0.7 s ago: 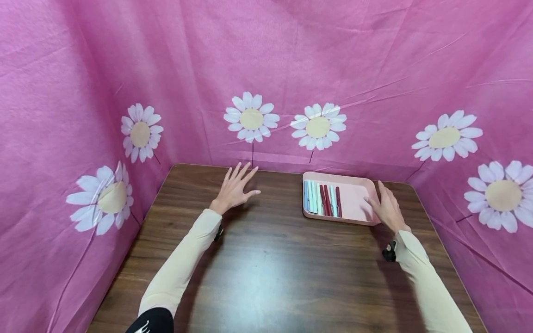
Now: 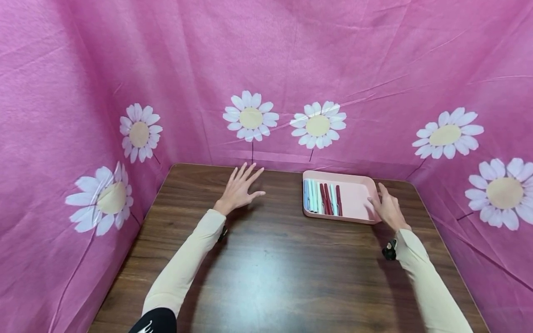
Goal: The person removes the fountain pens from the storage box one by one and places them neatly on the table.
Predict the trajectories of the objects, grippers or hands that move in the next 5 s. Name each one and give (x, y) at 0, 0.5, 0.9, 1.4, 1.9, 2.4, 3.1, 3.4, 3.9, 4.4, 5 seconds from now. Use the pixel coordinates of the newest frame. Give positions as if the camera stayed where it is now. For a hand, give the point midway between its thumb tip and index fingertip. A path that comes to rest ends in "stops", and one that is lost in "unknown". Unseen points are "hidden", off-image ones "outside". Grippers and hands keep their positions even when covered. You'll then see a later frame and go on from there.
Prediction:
pink plastic tray: (341, 197) (341, 197) (341, 197) (338, 196) (334, 196) (330, 196) (329, 196) (326, 196) (324, 196) (320, 195) (318, 195)
left hand: (268, 181) (271, 184) (272, 186) (273, 189) (275, 189) (278, 189) (282, 189) (282, 188) (286, 189) (290, 190) (296, 191)
right hand: (384, 191) (387, 195) (387, 198) (382, 197) (379, 198) (375, 199) (374, 198) (372, 197) (369, 197) (365, 197) (363, 196)

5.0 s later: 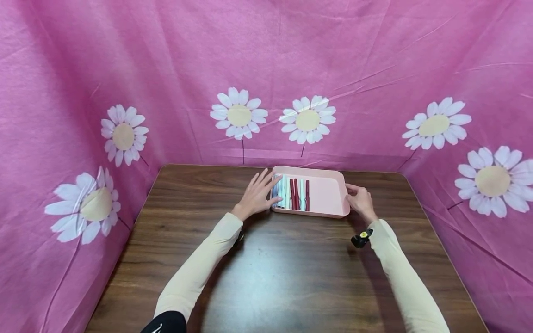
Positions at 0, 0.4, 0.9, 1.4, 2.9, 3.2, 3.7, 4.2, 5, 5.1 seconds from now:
mint green fountain pen: (281, 191) (281, 191) (281, 191) (281, 191) (283, 191) (281, 185) (279, 179) (271, 176) (261, 178) (260, 180)
left hand: (287, 188) (289, 189) (290, 192) (289, 193) (283, 197) (285, 190) (283, 184) (275, 180) (264, 182) (263, 184)

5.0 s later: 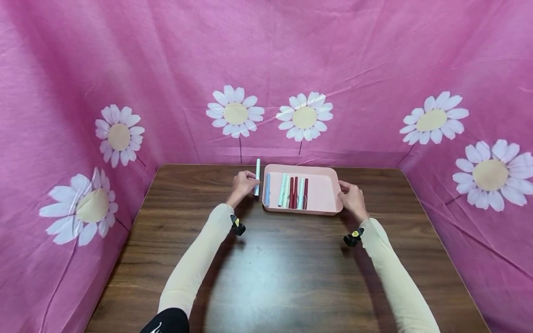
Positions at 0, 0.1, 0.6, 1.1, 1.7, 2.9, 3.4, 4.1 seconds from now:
left hand: (262, 181) (261, 182) (259, 186) (260, 189) (259, 188) (261, 175) (269, 173) (288, 183)

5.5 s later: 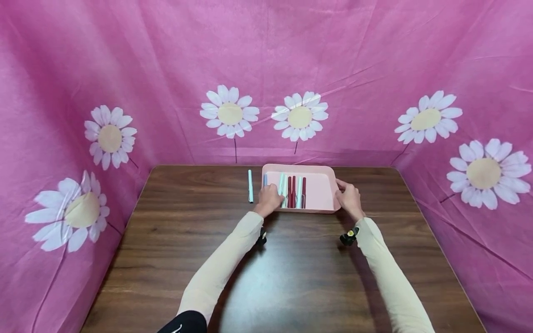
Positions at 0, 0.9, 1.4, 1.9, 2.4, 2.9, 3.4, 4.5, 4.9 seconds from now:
mint green fountain pen: (281, 189) (283, 185) (285, 184) (286, 181) (288, 184) (280, 179) (264, 179) (244, 179) (241, 184)
left hand: (285, 198) (282, 198) (290, 193) (290, 188) (290, 191) (282, 184) (268, 184) (249, 183) (247, 186)

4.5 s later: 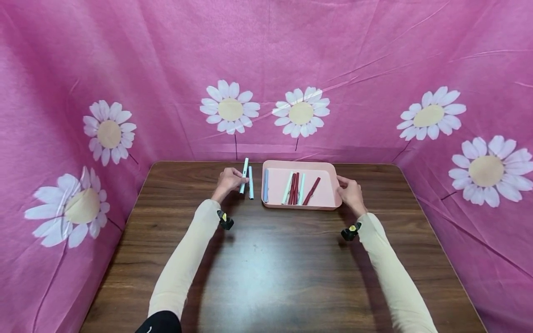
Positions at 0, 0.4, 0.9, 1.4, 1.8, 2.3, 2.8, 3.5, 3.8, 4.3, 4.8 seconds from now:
blue fountain pen: (266, 185) (266, 185) (266, 185) (266, 185) (266, 185) (266, 185) (266, 185) (266, 185) (266, 185) (276, 185) (278, 186)
left hand: (250, 180) (247, 182) (246, 183) (247, 181) (244, 179) (245, 175) (250, 171) (273, 184) (272, 190) (275, 192) (280, 193)

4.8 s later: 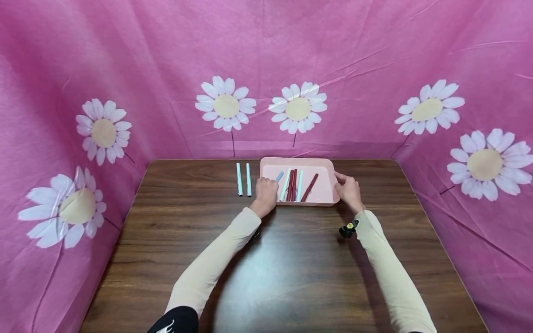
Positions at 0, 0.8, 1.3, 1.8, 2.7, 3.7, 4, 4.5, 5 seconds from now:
blue fountain pen: (274, 183) (278, 182) (276, 178) (276, 174) (255, 169) (229, 179) stops
left hand: (278, 190) (277, 188) (281, 182) (279, 178) (258, 173) (233, 183) (235, 186) (234, 185) (231, 178)

